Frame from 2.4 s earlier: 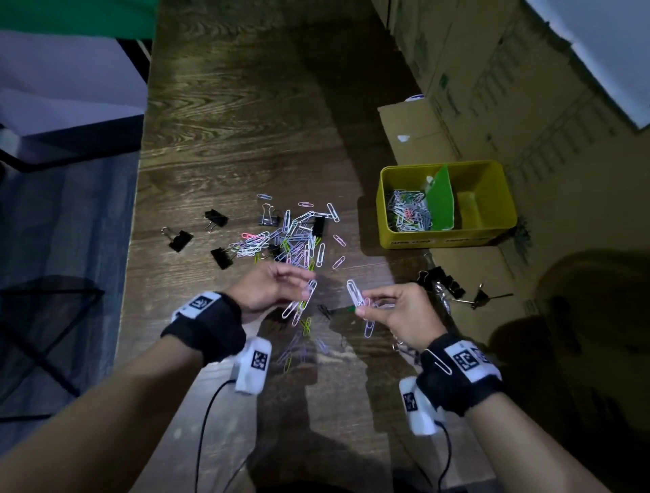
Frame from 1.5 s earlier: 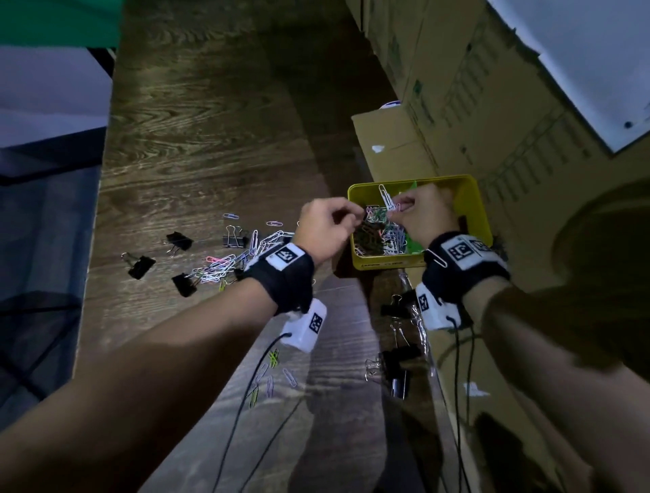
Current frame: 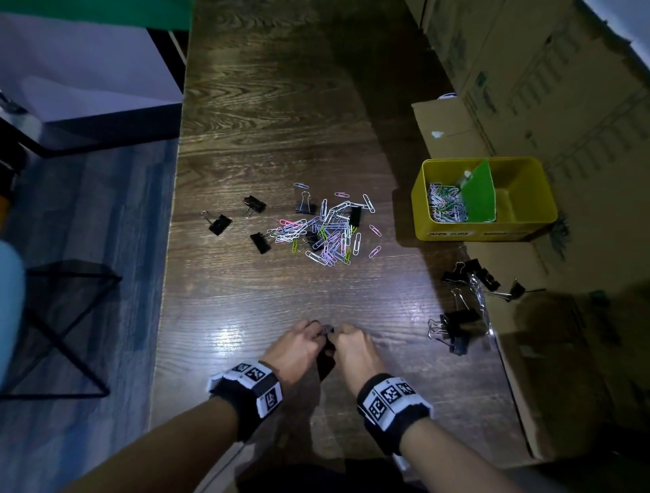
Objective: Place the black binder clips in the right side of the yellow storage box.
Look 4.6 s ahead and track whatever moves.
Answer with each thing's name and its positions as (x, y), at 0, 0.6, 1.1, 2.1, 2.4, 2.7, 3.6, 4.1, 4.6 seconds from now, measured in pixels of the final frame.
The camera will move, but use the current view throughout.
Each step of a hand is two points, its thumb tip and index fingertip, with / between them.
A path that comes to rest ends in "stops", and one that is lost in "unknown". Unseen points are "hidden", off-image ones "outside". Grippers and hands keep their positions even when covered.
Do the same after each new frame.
yellow storage box: (485, 199) (485, 199) (485, 199) (485, 199) (485, 199) (473, 205) (469, 213) stops
black binder clip: (306, 206) (306, 206) (306, 206) (306, 206) (306, 206) (306, 206) (306, 206) (306, 207) (275, 191)
black binder clip: (355, 215) (355, 215) (355, 215) (355, 215) (355, 215) (355, 215) (353, 224) (369, 259) (398, 280)
black binder clip: (312, 239) (312, 239) (312, 239) (312, 239) (312, 239) (312, 239) (299, 250) hidden hidden
small bunch of paper clips: (327, 331) (327, 333) (328, 336) (463, 183) hidden hidden hidden hidden hidden
left hand: (319, 356)/(316, 359) (322, 341)/(327, 330) (318, 337)/(323, 328) (456, 186)/(457, 187) (468, 220)/(443, 226) (433, 248)/(443, 242) (309, 259)/(307, 247) (289, 213)/(318, 202) (267, 207)/(278, 195)
right hand: (338, 345)/(331, 339) (343, 342)/(333, 344) (339, 341)/(334, 348) (453, 224)/(459, 211) (499, 159)/(501, 151) (447, 196)/(438, 192) (356, 230)/(349, 215) (363, 269)/(362, 253) (400, 304)/(397, 283)

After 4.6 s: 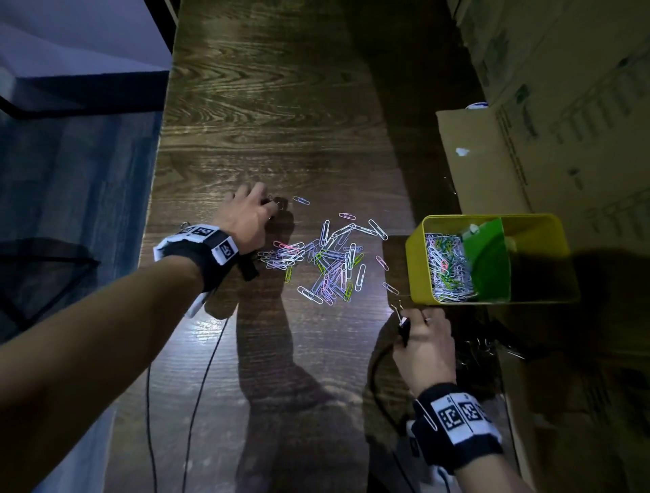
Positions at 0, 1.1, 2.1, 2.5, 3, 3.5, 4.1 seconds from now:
black binder clip: (404, 328) hidden hidden (421, 340) stops
pile of colored paper clips: (330, 261) (332, 268) (326, 273) (336, 264) (340, 285) (343, 288) (332, 296)
left hand: (259, 226)/(273, 211) (288, 267)/(292, 233) (283, 279)/(293, 247) (239, 288)/(251, 260) (326, 303)/(318, 270) (355, 243)/(356, 216) (293, 280)/(296, 254)
right hand: (404, 354)/(402, 329) (356, 264)/(373, 232) (345, 277)/(354, 243) (298, 299)/(282, 265) (351, 284)/(362, 246) (365, 322)/(381, 282) (343, 283)/(368, 252)

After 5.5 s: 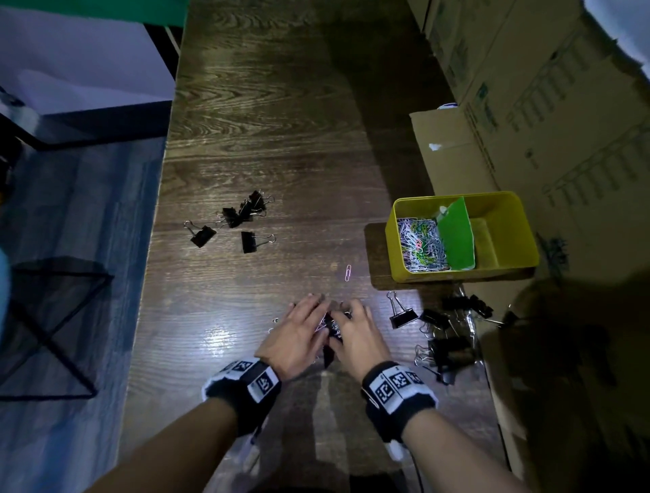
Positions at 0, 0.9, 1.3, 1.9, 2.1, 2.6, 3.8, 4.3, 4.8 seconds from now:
pile of colored paper clips: (330, 323) (318, 343) (318, 343) (318, 343) (318, 343) (321, 342) (327, 339) stops
bunch of colored paper clips: hidden (298, 303) (411, 212) hidden hidden hidden hidden hidden hidden
bunch of colored paper clips: hidden (366, 314) (453, 265) (435, 218) (415, 236) hidden hidden hidden hidden
bunch of pale paper clips: hidden hidden hidden hidden hidden hidden (299, 320) (415, 214) (427, 227)
bunch of pale paper clips: hidden hidden hidden hidden hidden hidden (346, 323) (424, 260) (447, 209)
left hand: (328, 330)/(328, 300) (299, 301)/(300, 293) (407, 213)/(411, 203) (384, 224)/(394, 222) (343, 272)/(352, 253) (304, 348)/(318, 325) (302, 324)/(305, 313) (414, 225)/(415, 213) (419, 232)/(427, 231)
right hand: (329, 335)/(329, 307) (369, 327)/(372, 308) (451, 281)/(460, 259) (433, 228)/(440, 211) (419, 244)/(419, 225) (336, 351)/(337, 313) (344, 334)/(349, 313) (427, 275)/(439, 252) (443, 214)/(454, 201)

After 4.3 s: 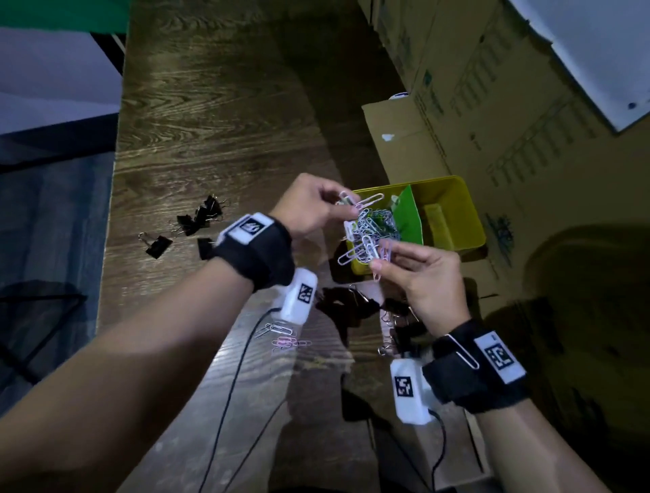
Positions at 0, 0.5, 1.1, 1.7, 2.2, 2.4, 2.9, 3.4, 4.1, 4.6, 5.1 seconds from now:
pile of colored paper clips: (285, 336) (285, 336) (285, 336) (285, 340) (296, 351) (296, 351) (294, 350) (283, 351) (250, 327) (257, 310) (318, 222)
bunch of pale paper clips: (357, 206) (375, 218) hidden hidden hidden hidden hidden hidden hidden hidden hidden
bunch of pale paper clips: (366, 251) (394, 199) hidden hidden hidden hidden hidden hidden hidden hidden hidden
left hand: (358, 217)/(358, 205) (367, 223)/(376, 221) (283, 315)/(287, 292) (282, 360)/(282, 320) (305, 362)/(298, 335) (306, 362)/(298, 334) (292, 352)/(294, 334) (281, 354)/(280, 338) (252, 334)/(254, 327) (256, 271)/(262, 305) (332, 205)/(337, 217)
right hand: (369, 266)/(379, 242) (389, 204)/(401, 189) (318, 300)/(312, 292) (309, 364)/(292, 322) (303, 361)/(308, 345) (303, 354)/(307, 347) (312, 348)/(303, 329) (318, 348)/(304, 336) (322, 330)/(319, 336) (339, 288)/(348, 314) (410, 236)/(401, 270)

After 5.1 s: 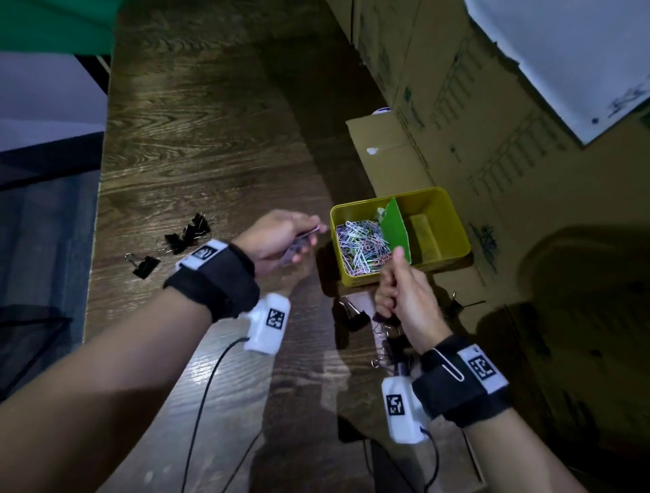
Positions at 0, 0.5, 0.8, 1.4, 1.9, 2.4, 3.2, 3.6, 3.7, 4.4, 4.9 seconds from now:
black binder clip: (200, 224) (200, 224) (200, 224) (200, 224) (200, 224) (200, 224) (200, 224) (229, 220) hidden hidden hidden
pile of black binder clips: (392, 344) (392, 344) (392, 344) (428, 321) (329, 325) (254, 326) (252, 322) (249, 318) (249, 318) (261, 332) (280, 368)
left hand: (318, 221)/(324, 232) (374, 216)/(376, 209) (348, 221)/(361, 218) (436, 366)/(448, 314) (323, 359)/(332, 328) (220, 312)/(224, 277) (248, 297)/(251, 258) (248, 222)/(242, 192) (256, 228)/(254, 203) (246, 318)/(254, 295) (266, 362)/(269, 336)
right hand: (396, 249)/(388, 283) (393, 178)/(381, 207) (370, 196)/(374, 195) (448, 293)/(446, 274) (333, 327)/(344, 299) (252, 344)/(282, 275) (254, 360)/(278, 276) (255, 358)/(277, 278) (257, 358)/(277, 278) (256, 353)/(276, 287) (298, 348)/(298, 325)

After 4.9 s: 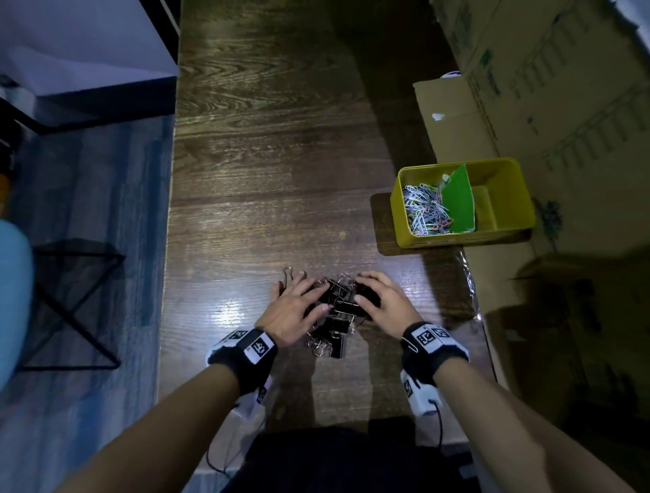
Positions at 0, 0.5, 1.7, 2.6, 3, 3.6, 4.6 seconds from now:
yellow storage box: (463, 202) (463, 202) (463, 202) (402, 209) (347, 213) (350, 220) (350, 220)
pile of black binder clips: (335, 312) (339, 313) (332, 323) (332, 323) (332, 323) (322, 321) (323, 323)
handful of black binder clips: hidden (321, 276) (453, 179) (366, 232) stops
handful of black binder clips: hidden (367, 287) (451, 258) (448, 201) (376, 214) stops
left hand: (328, 304)/(328, 283) (336, 279)/(331, 269) (462, 191)/(475, 186) (430, 245)/(411, 244) (364, 252)/(368, 240) (298, 302)/(298, 277) (317, 291)/(291, 291)
right hand: (355, 296)/(355, 276) (395, 274)/(379, 265) (458, 266)/(454, 246) (444, 203)/(446, 185) (382, 221)/(375, 203) (331, 303)/(326, 281) (347, 321)/(343, 305)

